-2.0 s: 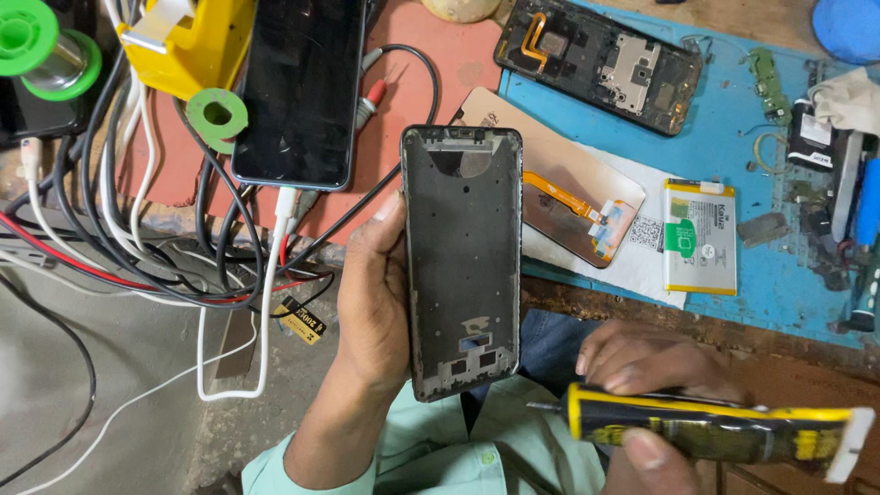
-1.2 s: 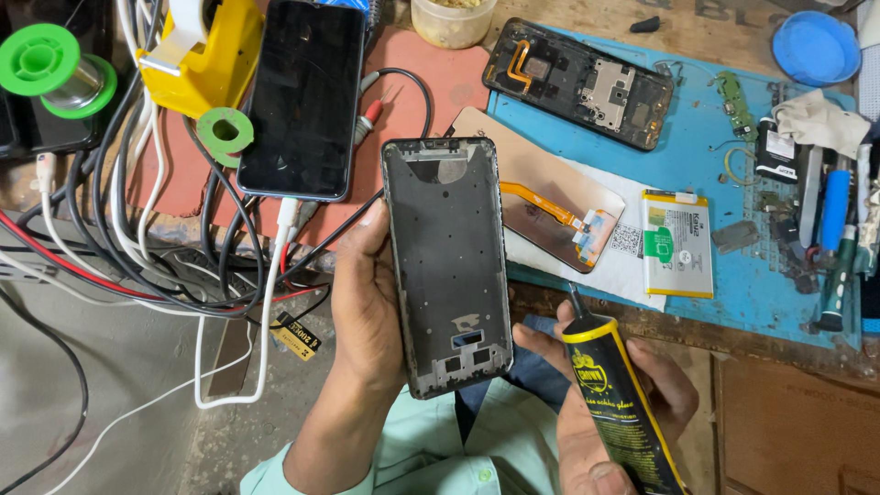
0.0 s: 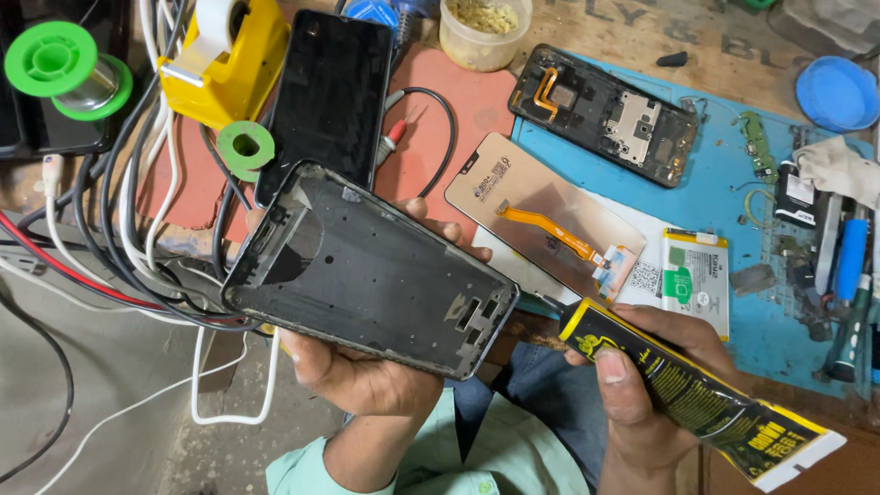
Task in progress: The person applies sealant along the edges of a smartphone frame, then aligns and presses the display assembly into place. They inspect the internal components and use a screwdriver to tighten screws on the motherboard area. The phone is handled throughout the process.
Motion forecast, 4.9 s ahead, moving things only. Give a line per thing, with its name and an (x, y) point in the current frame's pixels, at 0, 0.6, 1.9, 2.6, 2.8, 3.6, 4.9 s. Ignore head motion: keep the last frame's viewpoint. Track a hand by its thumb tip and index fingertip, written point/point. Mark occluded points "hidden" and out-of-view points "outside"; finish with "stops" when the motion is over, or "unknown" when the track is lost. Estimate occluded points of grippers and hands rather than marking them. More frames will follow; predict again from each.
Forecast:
black smartphone frame: (369, 272) (370, 274) (368, 271) (369, 271) (367, 275) (357, 293) (399, 337)
black and yellow glue tube: (690, 389) (668, 387) (658, 397) (654, 402) (700, 404) (605, 380) (682, 443)
left hand: (278, 336)/(368, 204) (281, 338)/(372, 204) (278, 330)/(339, 194) (284, 330)/(338, 196) (275, 349)/(341, 205) (267, 382)/(333, 223) (348, 418)/(355, 247)
right hand: (612, 357)/(629, 319) (587, 350)/(610, 319) (580, 366)/(598, 329) (578, 382)/(594, 339) (643, 389)/(664, 319) (559, 374)/(616, 280) (678, 439)/(658, 312)

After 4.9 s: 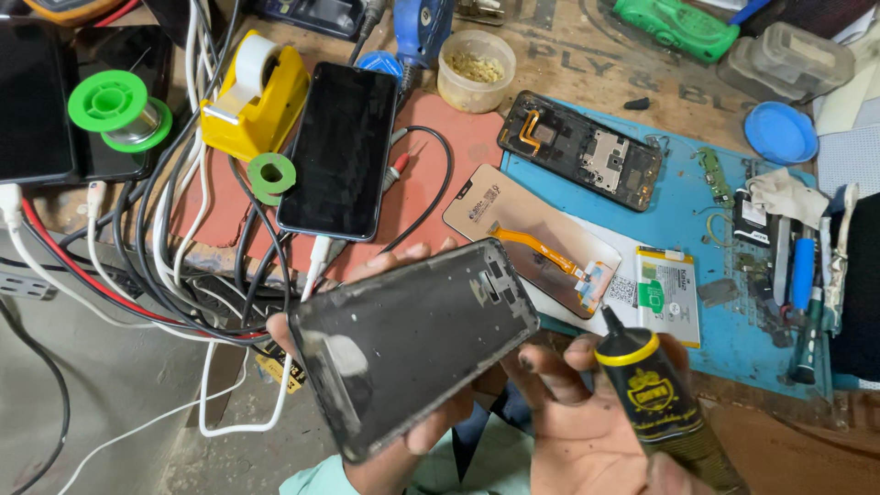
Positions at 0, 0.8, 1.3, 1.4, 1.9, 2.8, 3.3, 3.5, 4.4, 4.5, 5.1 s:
black smartphone frame: (415, 344) (494, 398) (463, 384) (469, 379) (473, 372) (469, 371) (463, 383) stops
black and yellow glue tube: (678, 437) (703, 425) hidden hidden hidden (602, 385) (498, 405) (500, 402) (502, 394) (502, 392) (510, 392)
left hand: (375, 414)/(370, 262) (417, 343)/(493, 349) (396, 339)/(495, 333) (403, 332)/(499, 334) (412, 328)/(501, 325) (420, 324)/(510, 340) (419, 340)/(485, 338) stops
right hand: (673, 433)/(651, 320) (684, 442)/(649, 312) outside/(858, 415) outside (843, 443)/(864, 377) (553, 357)/(599, 317) (478, 389)/(504, 332) (486, 385)/(501, 327) (460, 366)/(502, 318) (461, 366)/(500, 316) (465, 364)/(507, 317)

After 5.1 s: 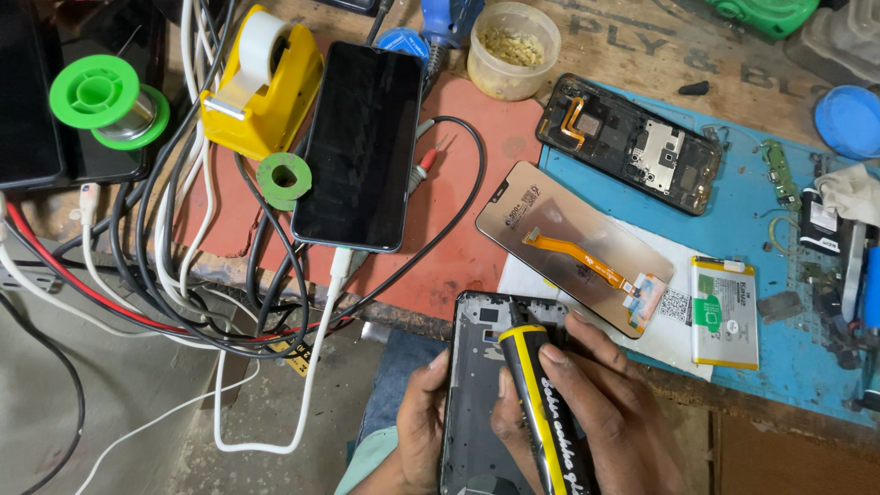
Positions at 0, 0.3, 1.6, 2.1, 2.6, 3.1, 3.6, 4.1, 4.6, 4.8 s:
black and yellow glue tube: (553, 435) (555, 438) (562, 439) (573, 437) (583, 441) (588, 441) (588, 441) (602, 444) (715, 446) (778, 471)
left hand: (438, 354)/(507, 358) (439, 357)/(506, 356) (438, 356)/(501, 344) (440, 356)/(502, 342) (438, 356)/(503, 341) (439, 357)/(513, 347) (437, 358)/(505, 344) (441, 357)/(508, 345) (445, 351)/(540, 356) (438, 351)/(542, 338)
right hand: (498, 394)/(551, 351) (499, 396)/(554, 354) (506, 395)/(563, 356) (516, 397)/(574, 357) (532, 385)/(590, 355) (538, 392)/(600, 364) (539, 390)/(599, 362) (551, 390)/(617, 367) (669, 401)/(703, 372) (736, 433)/(708, 388)

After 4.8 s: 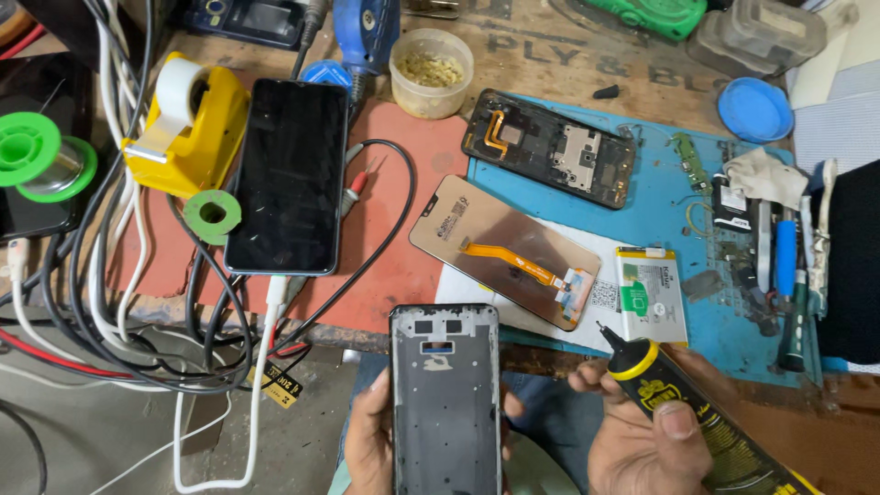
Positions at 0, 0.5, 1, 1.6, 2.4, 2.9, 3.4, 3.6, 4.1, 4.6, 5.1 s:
black smartphone frame: (447, 410) (443, 445) (432, 468) (330, 437) (442, 431) (446, 423) stops
black and yellow glue tube: (708, 443) (587, 478) (681, 480) (673, 473) (654, 424) (637, 408) stops
left hand: (382, 365)/(484, 341) (357, 400)/(401, 371) (339, 411)/(426, 353) (249, 413)/(348, 352) (383, 384)/(468, 370) (389, 380)/(472, 368) stops
right hand: (667, 412)/(646, 372) (607, 432)/(589, 391) (610, 449)/(622, 411) (626, 430)/(631, 395) (574, 390)/(591, 346) (558, 369)/(578, 335) stops

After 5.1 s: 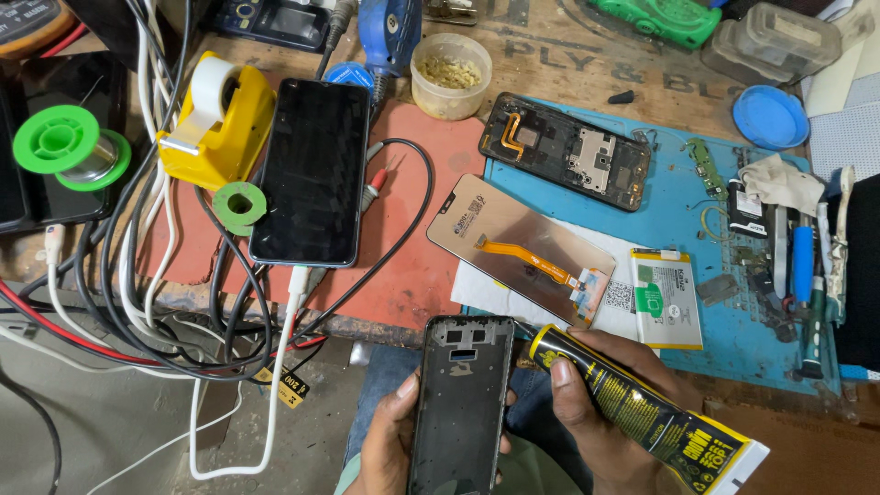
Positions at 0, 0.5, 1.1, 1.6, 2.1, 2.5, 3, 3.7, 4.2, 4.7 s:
black and yellow glue tube: (641, 406) (642, 410) (642, 413) (645, 417) (644, 420) (643, 422) (644, 428) (641, 434) stops
right hand: (563, 365)/(586, 335) (562, 370)/(581, 343) (563, 377)/(583, 349) (560, 387)/(582, 354) (560, 391)/(577, 358) (556, 397)/(573, 363) (557, 406)/(572, 368) (558, 410)/(570, 372) (553, 419)/(567, 379) (555, 419)/(565, 385)

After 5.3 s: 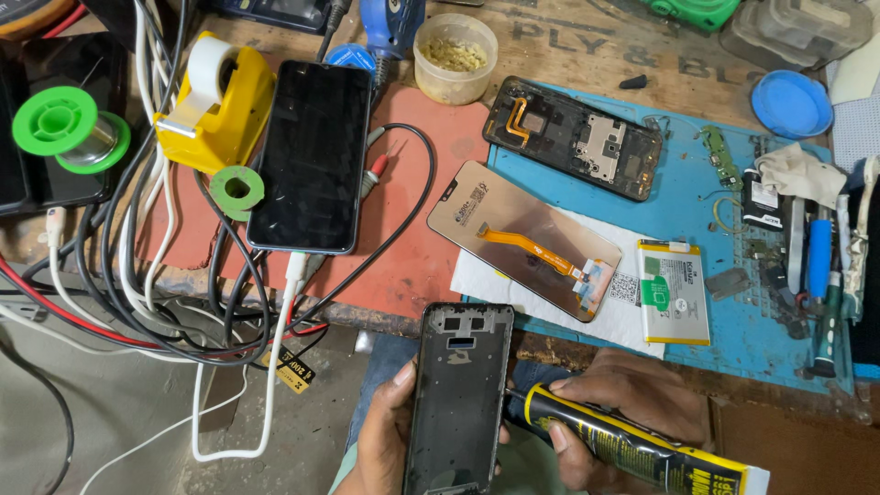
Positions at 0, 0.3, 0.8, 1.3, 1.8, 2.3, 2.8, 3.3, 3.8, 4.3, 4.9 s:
black smartphone frame: (459, 400) (458, 400) (460, 399) (457, 402) (444, 344) (445, 338) (451, 337) (452, 337) (453, 337) (451, 334) (458, 328)
black and yellow glue tube: (639, 443) (639, 445) (642, 440) (653, 461) (675, 417) (657, 400) (652, 401) (653, 405) (671, 399) (643, 406) (625, 403)
left hand: (404, 363)/(480, 357) (405, 362)/(484, 357) (404, 361)/(480, 359) (402, 364)/(479, 353) (370, 304)/(478, 311) (377, 290)/(482, 302) (380, 295)/(481, 297) (381, 291)/(486, 297) (380, 291)/(485, 294) (381, 292)/(480, 288) (385, 301)/(483, 288)
right hand: (556, 419)/(565, 384) (556, 416)/(566, 386) (557, 415)/(567, 380) (565, 444)/(570, 407) (629, 385)/(646, 330) (581, 377)/(589, 339) (578, 371)/(593, 338) (578, 379)/(587, 342) (639, 377)/(647, 313) (643, 399)/(630, 308) (562, 398)/(649, 318)

